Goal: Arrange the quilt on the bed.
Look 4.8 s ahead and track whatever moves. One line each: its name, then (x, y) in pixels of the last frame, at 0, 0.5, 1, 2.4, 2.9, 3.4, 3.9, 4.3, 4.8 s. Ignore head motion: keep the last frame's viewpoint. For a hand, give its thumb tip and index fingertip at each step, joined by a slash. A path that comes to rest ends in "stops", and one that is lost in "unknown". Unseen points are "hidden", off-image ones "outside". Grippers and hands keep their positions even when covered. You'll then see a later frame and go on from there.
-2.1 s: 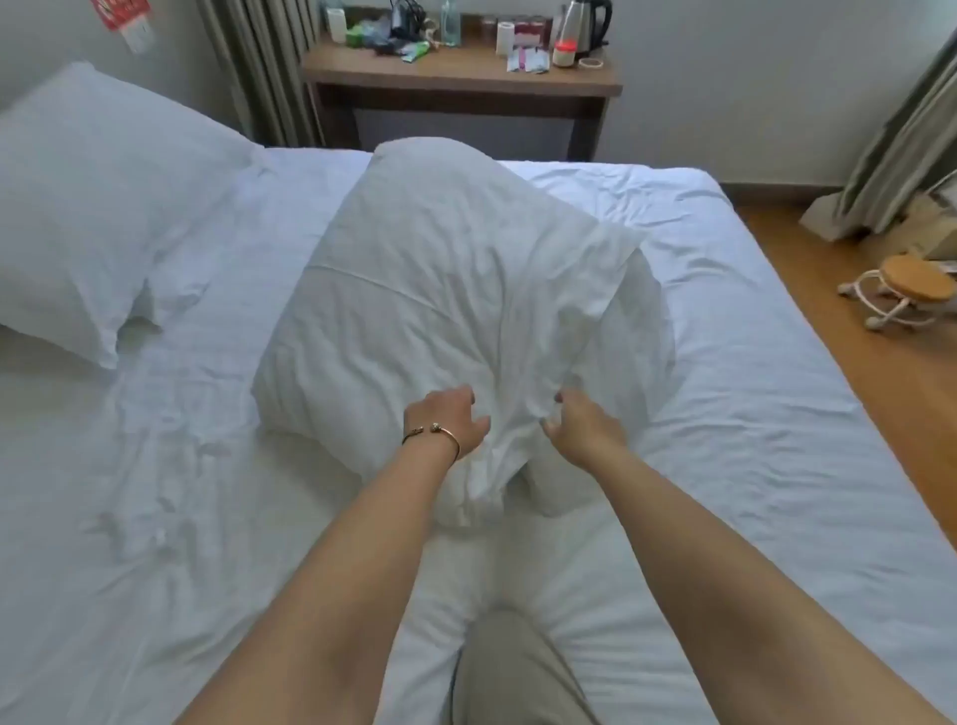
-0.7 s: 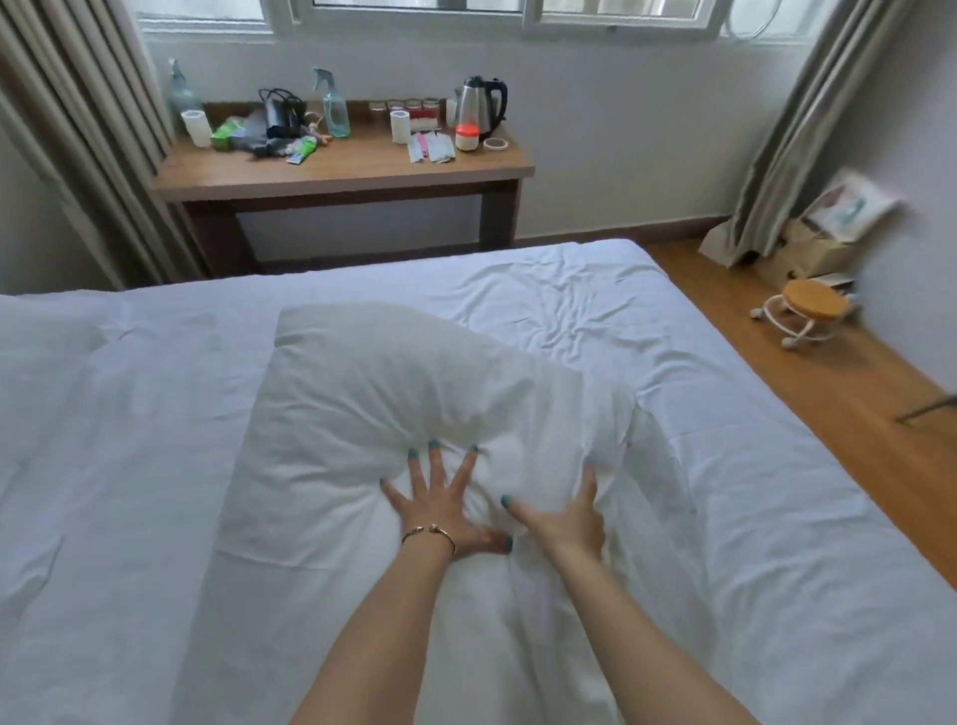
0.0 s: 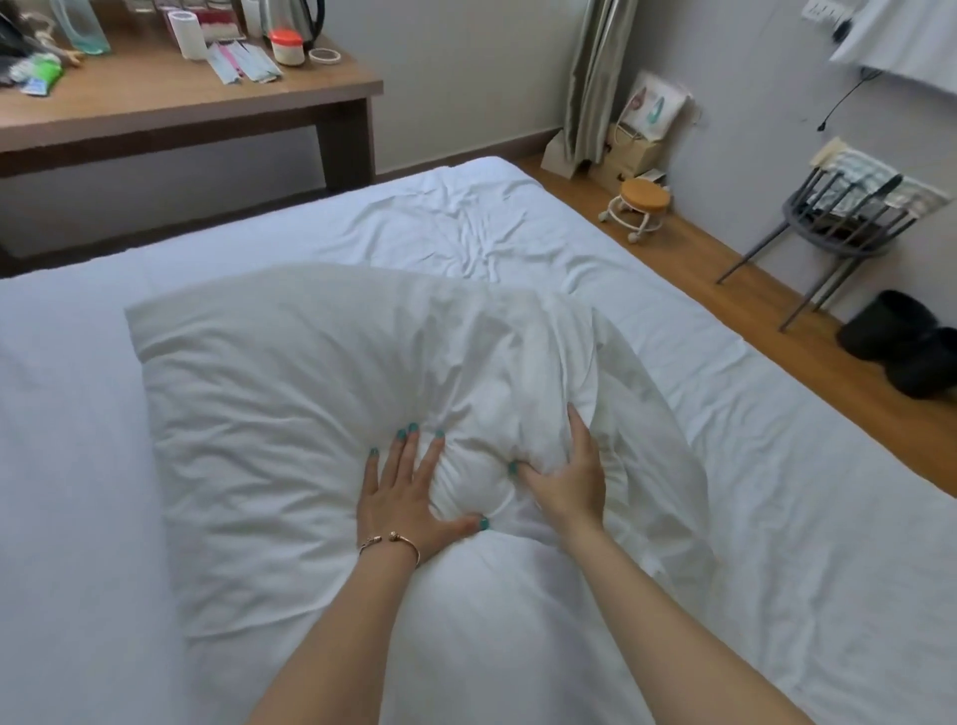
white quilt: (419, 493) (517, 500) (549, 467) outside outside outside outside outside outside
left hand: (486, 513)/(436, 427) (491, 464)/(477, 419) (528, 408)/(495, 348) outside unknown
right hand: (511, 464)/(569, 406) (560, 454)/(579, 375) (601, 486)/(593, 417) outside outside outside outside unknown

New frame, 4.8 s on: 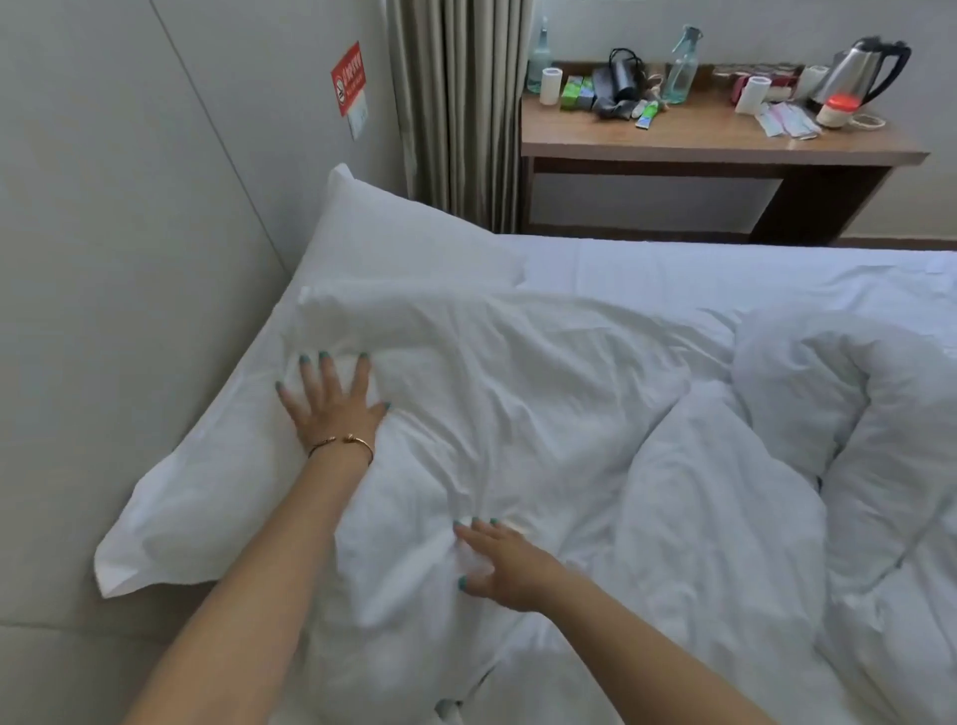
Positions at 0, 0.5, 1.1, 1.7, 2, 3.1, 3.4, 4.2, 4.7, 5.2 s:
white quilt: (628, 501) (704, 528) (904, 562) outside outside (788, 547) (767, 572) (679, 561) (764, 664) outside
left hand: (386, 399)/(365, 355) (688, 582)/(654, 533) outside outside outside (829, 724)/(814, 659) outside/(806, 716) outside/(648, 652) outside outside
right hand: (458, 579)/(456, 516) (766, 685)/(754, 606) outside outside outside (929, 674)/(922, 566) (894, 693)/(851, 676) outside outside outside

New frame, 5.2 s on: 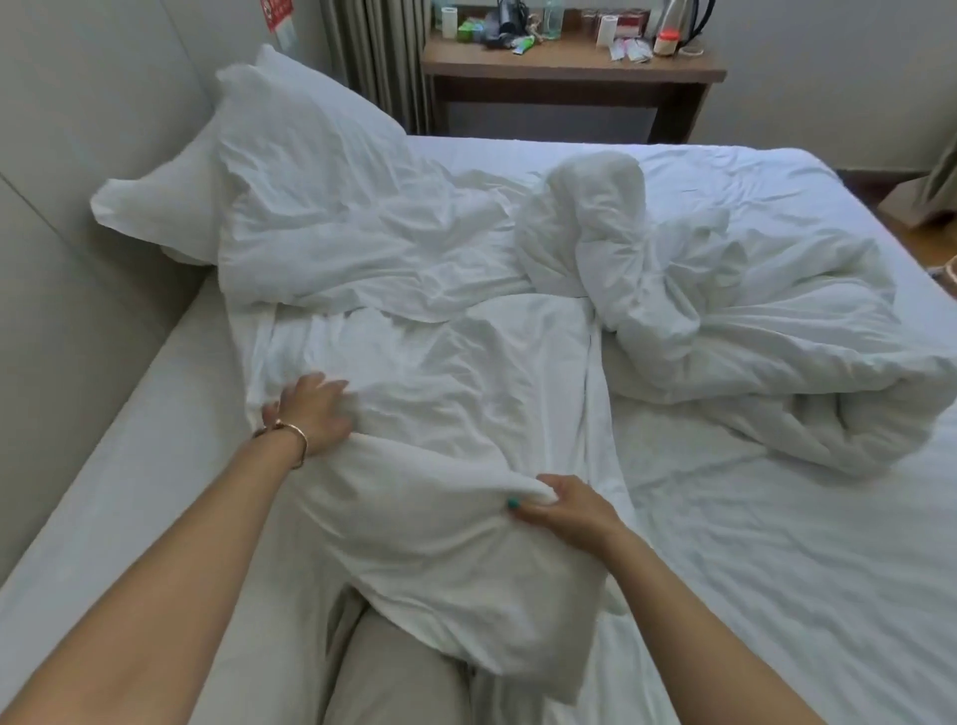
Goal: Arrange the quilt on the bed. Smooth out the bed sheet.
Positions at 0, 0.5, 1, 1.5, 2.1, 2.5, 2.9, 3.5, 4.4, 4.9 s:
white quilt: (508, 329) (481, 375) (465, 389) (349, 424) (293, 448) (297, 481) (314, 479) (406, 470) (634, 423) (678, 380)
left hand: (363, 420)/(344, 390) (433, 530)/(371, 503) (424, 513)/(366, 499) (106, 569)/(99, 485) (86, 677)/(38, 617) (96, 670)/(44, 616) (35, 704)/outside outside/(388, 698) (764, 619)/(742, 580) (854, 514)/(837, 439)
right hand: (507, 504)/(520, 507) (513, 539)/(528, 542) (492, 556)/(513, 543) (224, 679)/(235, 598) outside/(200, 649) (305, 628)/(313, 589) (265, 689)/(267, 641) outside (848, 691)/(843, 664) (895, 475)/(929, 410)

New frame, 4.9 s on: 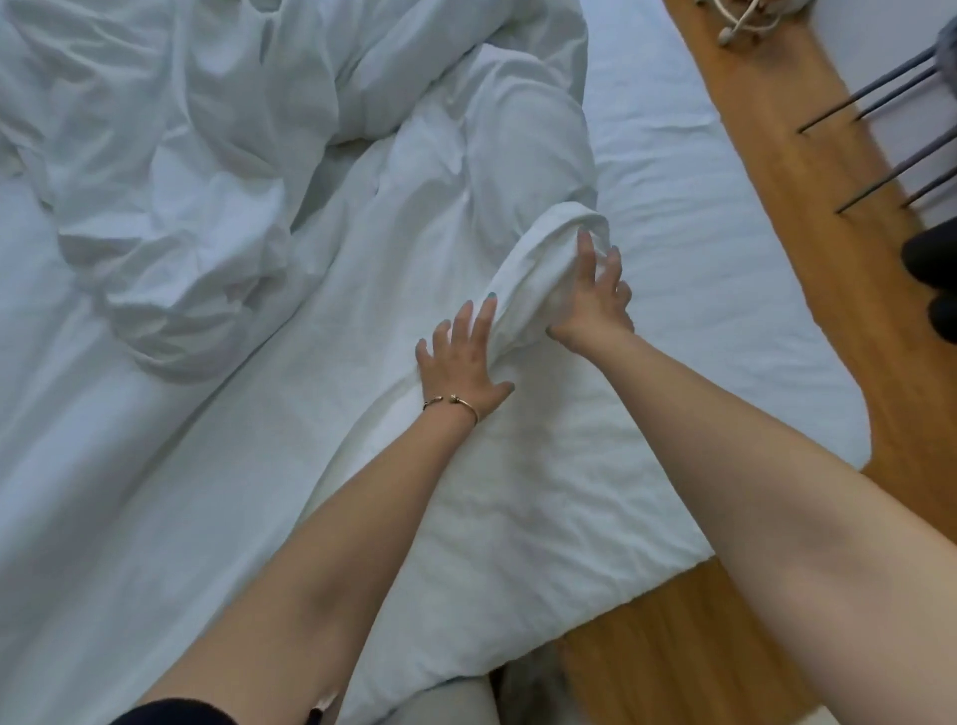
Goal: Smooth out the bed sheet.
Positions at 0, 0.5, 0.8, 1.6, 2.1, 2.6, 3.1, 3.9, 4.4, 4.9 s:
white quilt: (254, 269) (319, 271) (334, 260) (475, 399) (592, 373) (770, 392) (654, 379) (736, 322) (694, 335) (846, 267)
left hand: (511, 386)/(487, 299) (518, 327)/(496, 283) (509, 353)/(485, 305) (698, 560)/(670, 524) (799, 396)/(752, 351) (940, 394)/(858, 347) (878, 461)/(823, 426) (843, 291)/(811, 291) (763, 291)/(735, 307) (881, 290)/(842, 277)
right hand: (551, 326)/(582, 233) (571, 323)/(609, 209) (573, 295)/(553, 261) (797, 480)/(769, 445) (794, 347)/(761, 350) (873, 353)/(859, 324) (904, 384)/(885, 352) (795, 260)/(769, 209) (732, 216)/(704, 151) (865, 213)/(850, 182)

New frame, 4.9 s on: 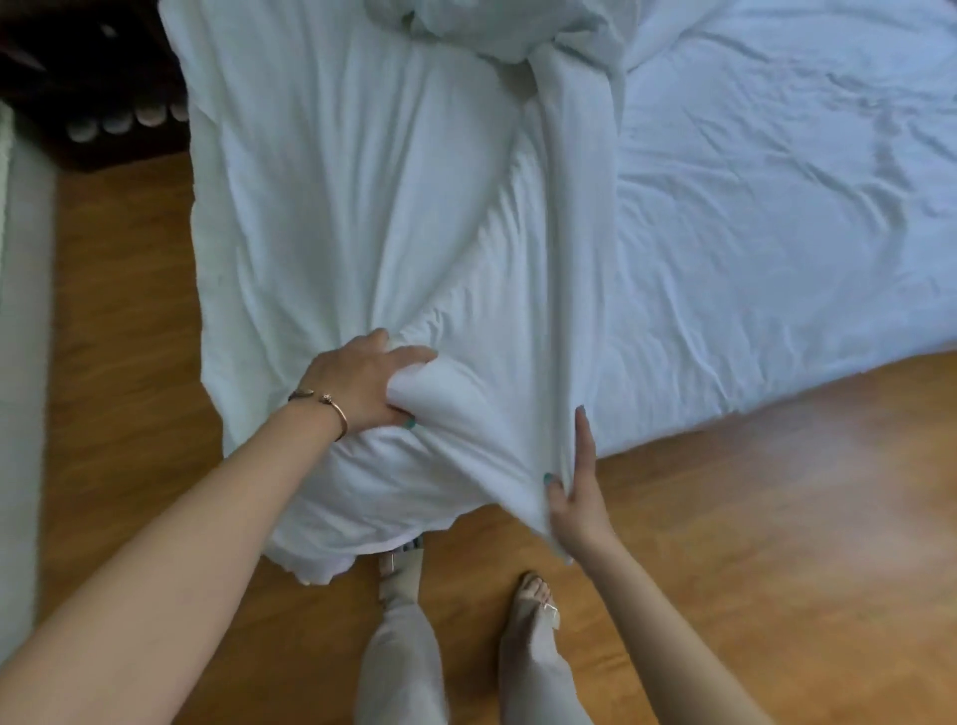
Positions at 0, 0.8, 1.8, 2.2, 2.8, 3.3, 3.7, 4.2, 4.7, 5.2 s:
white quilt: (404, 239) (427, 168) (427, 168) (554, 4) (642, 85) (664, 82) (710, 56) outside outside outside
left hand: (416, 416)/(431, 348) (412, 475)/(416, 454) (665, 152)/(601, 121) (665, 157)/(631, 130) (856, 257)/(859, 218) (722, 128)/(644, 187) (790, 124)/(721, 167) outside outside outside
right hand: (554, 474)/(579, 408) (507, 475)/(548, 444) (702, 135)/(711, 109) (643, 98)/(654, 15) (863, 221)/(847, 204) (875, 155)/(833, 134) outside outside outside outside

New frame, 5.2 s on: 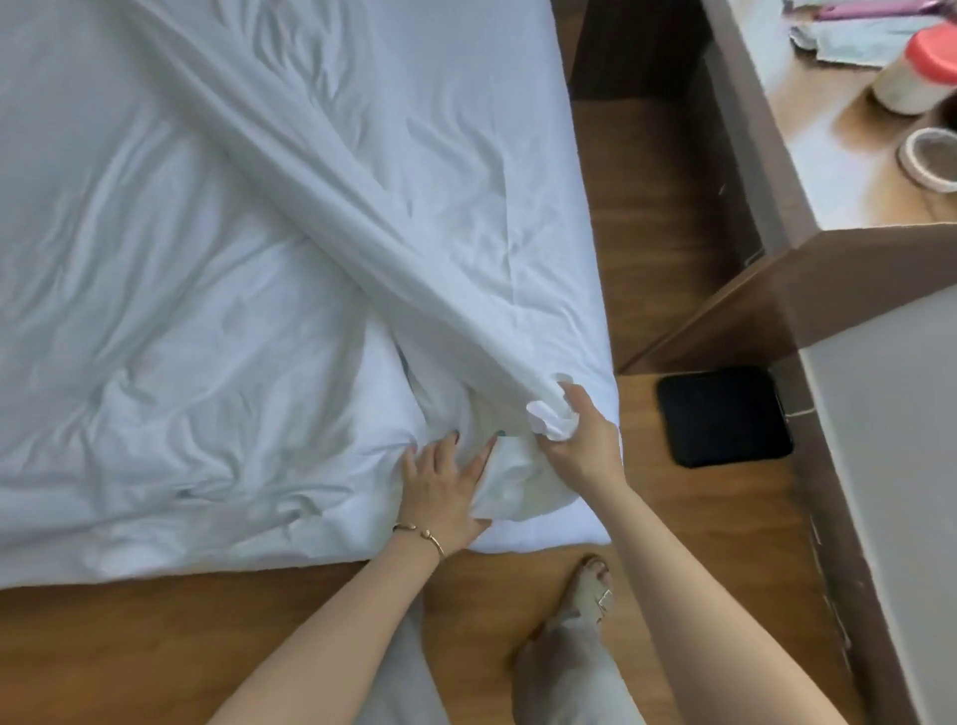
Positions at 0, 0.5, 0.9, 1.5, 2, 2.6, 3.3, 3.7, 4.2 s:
white quilt: (239, 314) (443, 364) (426, 378) (457, 351) (236, 327) stops
left hand: (493, 537)/(492, 437) (635, 635)/(675, 576) (583, 504)/(544, 438) (642, 543)/(588, 508) (739, 468)/(721, 486) (672, 382)/(671, 403) (633, 194)/(639, 206) (598, 151)/(590, 160) (503, 48)/(502, 58)
right hand: (548, 427)/(556, 380) (694, 541)/(707, 492) (661, 510)/(649, 456) (744, 565)/(737, 566) (817, 493)/(817, 496) (667, 328)/(656, 324) (633, 147)/(626, 167) (608, 86)/(598, 93) (508, 27)/(499, 45)

